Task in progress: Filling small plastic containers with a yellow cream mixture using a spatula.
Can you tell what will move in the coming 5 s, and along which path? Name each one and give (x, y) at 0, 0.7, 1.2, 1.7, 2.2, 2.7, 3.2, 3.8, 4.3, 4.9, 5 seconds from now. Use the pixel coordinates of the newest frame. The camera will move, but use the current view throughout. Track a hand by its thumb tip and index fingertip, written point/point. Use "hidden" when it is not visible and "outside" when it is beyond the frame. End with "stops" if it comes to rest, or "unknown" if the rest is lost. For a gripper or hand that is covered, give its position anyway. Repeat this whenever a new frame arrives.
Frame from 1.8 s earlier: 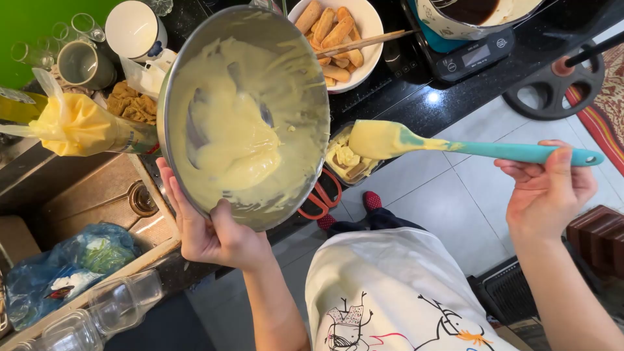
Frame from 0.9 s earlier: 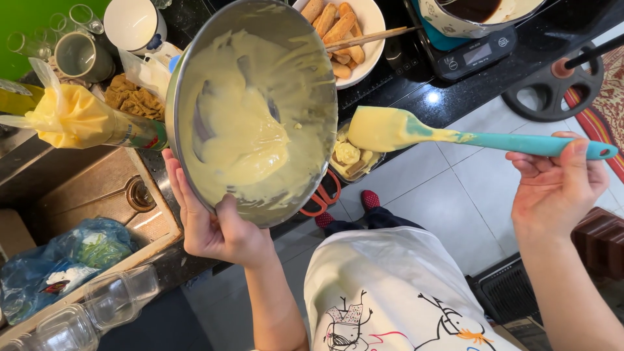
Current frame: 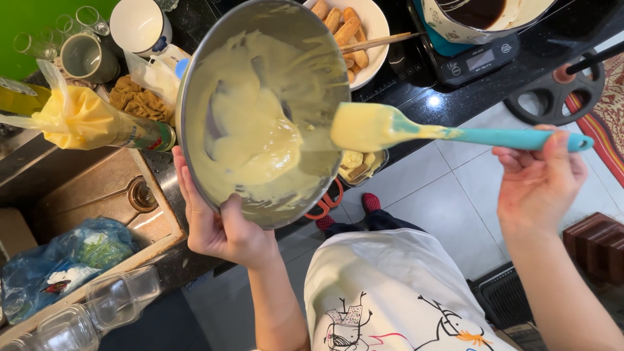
stainless steel mixing bowl: (263, 113) (275, 115) (271, 114) (288, 108) (299, 101) (299, 102) (297, 106) (267, 109) (255, 110) (246, 110) (248, 110)
teal silicone spatula: (462, 135) (366, 129) (359, 157) (350, 186) (411, 165) (417, 167) (428, 173) (443, 184) (429, 173) (407, 167) (407, 168)
left hand: (232, 194)/(187, 162) (239, 199)/(193, 165) (245, 201)/(191, 172) (254, 175)/(219, 157) (260, 169)/(222, 145) (261, 172)/(220, 148) (262, 175)/(232, 157) (241, 180)/(198, 162) (232, 184)/(189, 168) (225, 186)/(181, 171) (226, 186)/(182, 171)
right hand: (560, 143)/(535, 148) (424, 156)/(422, 137) (408, 190)/(395, 166) (408, 204)/(390, 195) (474, 197)/(454, 178) (478, 201)/(459, 182) (494, 207)/(474, 189) (509, 216)/(491, 202) (480, 201)/(463, 182) (459, 202)/(442, 176) (460, 202)/(442, 176)

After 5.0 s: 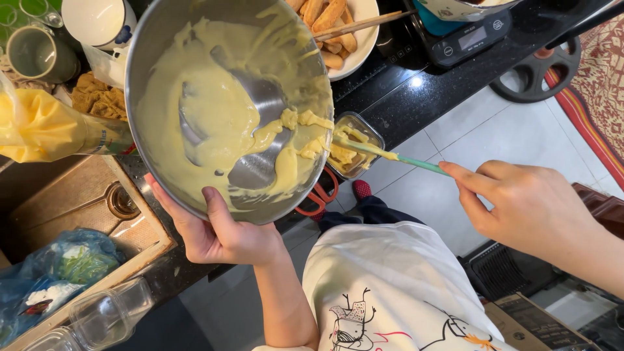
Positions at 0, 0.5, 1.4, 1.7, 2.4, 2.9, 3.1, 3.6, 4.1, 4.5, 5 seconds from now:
stainless steel mixing bowl: (229, 107) (224, 112) (211, 146) (198, 132) (197, 123) (205, 130) (209, 130) (212, 125) (215, 125) (216, 125) (220, 125)
teal silicone spatula: (403, 159) (411, 155) (430, 148) (431, 151) (443, 147) (447, 146) (448, 142) (445, 135) stops
left hand: (212, 193)/(160, 180) (215, 205)/(154, 195) (216, 242)/(141, 239) (198, 231)/(119, 222) (194, 224)/(116, 215) (203, 223)/(126, 214) (206, 222)/(133, 212) (210, 217)/(143, 211) (212, 215)/(143, 212) (211, 216)/(143, 211) (208, 215)/(144, 203)
right hand: (460, 192)/(440, 165) (474, 181)/(451, 157) (497, 165)/(478, 150) (494, 171)/(475, 149) (508, 166)/(492, 153) (507, 162)/(488, 150) (511, 157)/(490, 145) (511, 148)/(489, 137) (509, 149)/(486, 137) (506, 152)/(485, 141) (512, 154)/(491, 141)

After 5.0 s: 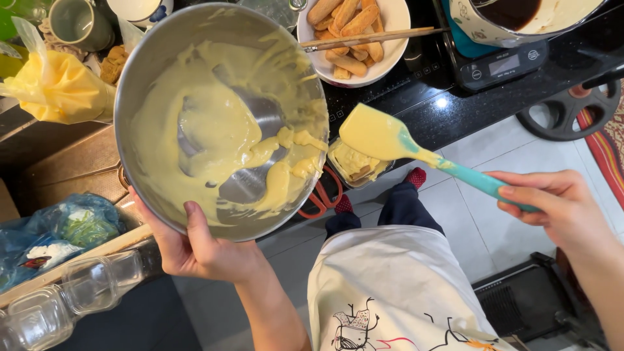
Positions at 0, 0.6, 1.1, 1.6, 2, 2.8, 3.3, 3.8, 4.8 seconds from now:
stainless steel mixing bowl: (221, 122) (276, 126) (293, 133) (351, 199) (321, 187) (325, 146) (313, 144) (324, 141) (340, 117)
teal silicone spatula: (445, 165) (379, 102) (380, 149) (341, 122) (414, 109) (325, 176) (326, 267) (367, 125) (417, 132)
left hand: (195, 206)/(136, 185) (221, 195)/(171, 164) (226, 196)/(184, 163) (273, 197)/(257, 151) (235, 223)/(201, 181) (253, 202)/(219, 172) (234, 199)/(203, 167) (230, 207)/(203, 173) (254, 201)/(218, 170)
right hand: (508, 193)/(490, 176) (451, 142)/(434, 121) (470, 181)/(442, 161) (407, 96)/(369, 91) (519, 100)/(483, 88) (396, 232)/(369, 176) (400, 316)/(369, 296) (493, 154)/(434, 137) (522, 112)/(477, 112)

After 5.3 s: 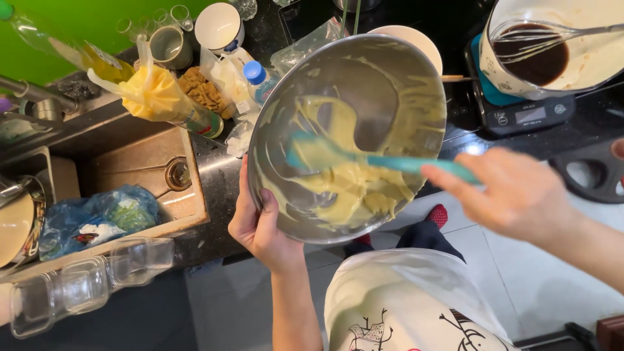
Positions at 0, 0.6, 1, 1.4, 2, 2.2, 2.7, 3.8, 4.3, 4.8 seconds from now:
stainless steel mixing bowl: (347, 138) (361, 156) (358, 162) (389, 174) (369, 150) (362, 143) (353, 137) (330, 130) (337, 113) (338, 115)
teal silicone spatula: (380, 162) (361, 150) (398, 186) (396, 165) (427, 120) (423, 169) (391, 125) (436, 141) (413, 171) (398, 194)
left hand: (270, 190)/(248, 160) (276, 185)/(261, 155) (270, 193)/(253, 159) (294, 195)/(283, 159) (288, 190)/(266, 157) (282, 185)/(261, 154) (282, 182)/(261, 150) (256, 192)/(229, 160) (278, 169)/(254, 142) (287, 159)/(268, 132)
right hand: (472, 166)/(430, 158) (450, 180)/(418, 164) (500, 202)/(444, 185) (502, 158)/(453, 150) (540, 138)/(490, 127) (512, 155)/(469, 153) (454, 141)/(447, 125) (540, 159)/(502, 146) (465, 191)/(458, 175) (459, 204)/(444, 201)

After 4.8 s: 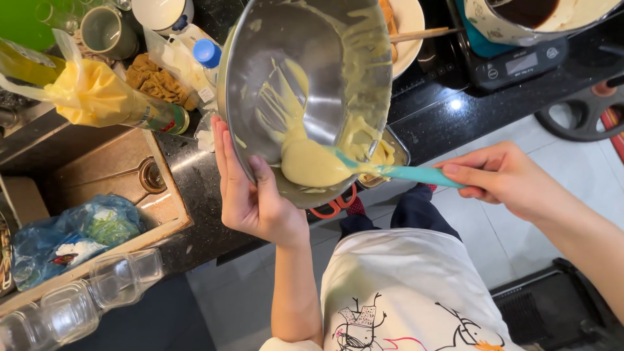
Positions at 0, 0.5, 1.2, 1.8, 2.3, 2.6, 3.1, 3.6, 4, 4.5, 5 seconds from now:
stainless steel mixing bowl: (306, 96) (291, 97) (279, 99) (269, 100) (277, 100) (270, 101) (274, 95) (289, 94) (305, 92) (315, 100) (309, 100)
teal silicone spatula: (385, 172) (444, 176) (454, 176) (445, 180) (444, 186) (448, 181) (464, 162) (471, 155) (447, 130) (391, 161) (364, 193)
left hand: (255, 155)/(226, 128) (252, 169)/(228, 143) (241, 171)/(214, 150) (237, 180)/(198, 159) (240, 172)/(207, 152) (233, 175)/(199, 155) (236, 170)/(200, 149) (247, 168)/(221, 147) (255, 158)/(232, 138) (259, 157)/(239, 137) (265, 154)/(245, 134)
right hand: (450, 174)/(434, 172) (509, 193)/(497, 186) (513, 199)/(509, 182) (518, 217)/(502, 195) (523, 223)/(507, 202) (542, 209)/(516, 195) (556, 177)/(538, 161) (561, 167)/(547, 152) (533, 144)/(515, 133) (445, 199)/(440, 182) (422, 214)/(406, 210)

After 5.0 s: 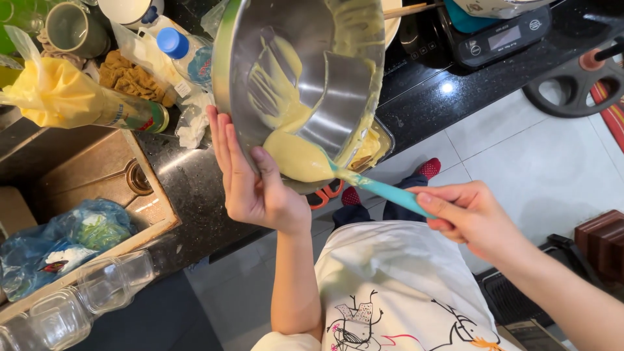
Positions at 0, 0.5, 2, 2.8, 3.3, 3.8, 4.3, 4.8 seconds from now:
stainless steel mixing bowl: (300, 83) (262, 91) (253, 90) (247, 90) (243, 87) (242, 87) (247, 89) (255, 88)
teal silicone spatula: (363, 181) (432, 160) (428, 134) (444, 122) (463, 131) (465, 131) (468, 129) (470, 128)
left hand: (256, 145)/(232, 124) (226, 163)/(193, 141) (218, 181)/(173, 164) (224, 196)/(169, 184) (199, 181)/(149, 161) (200, 172)/(151, 149) (202, 171)/(159, 148) (208, 170)/(173, 147)
right hand: (424, 200)/(408, 196) (511, 179)/(493, 170) (515, 138)/(472, 130) (518, 127)/(501, 116) (530, 146)/(521, 131) (530, 146)/(521, 134) (533, 142)/(524, 130) (537, 142)/(527, 129)

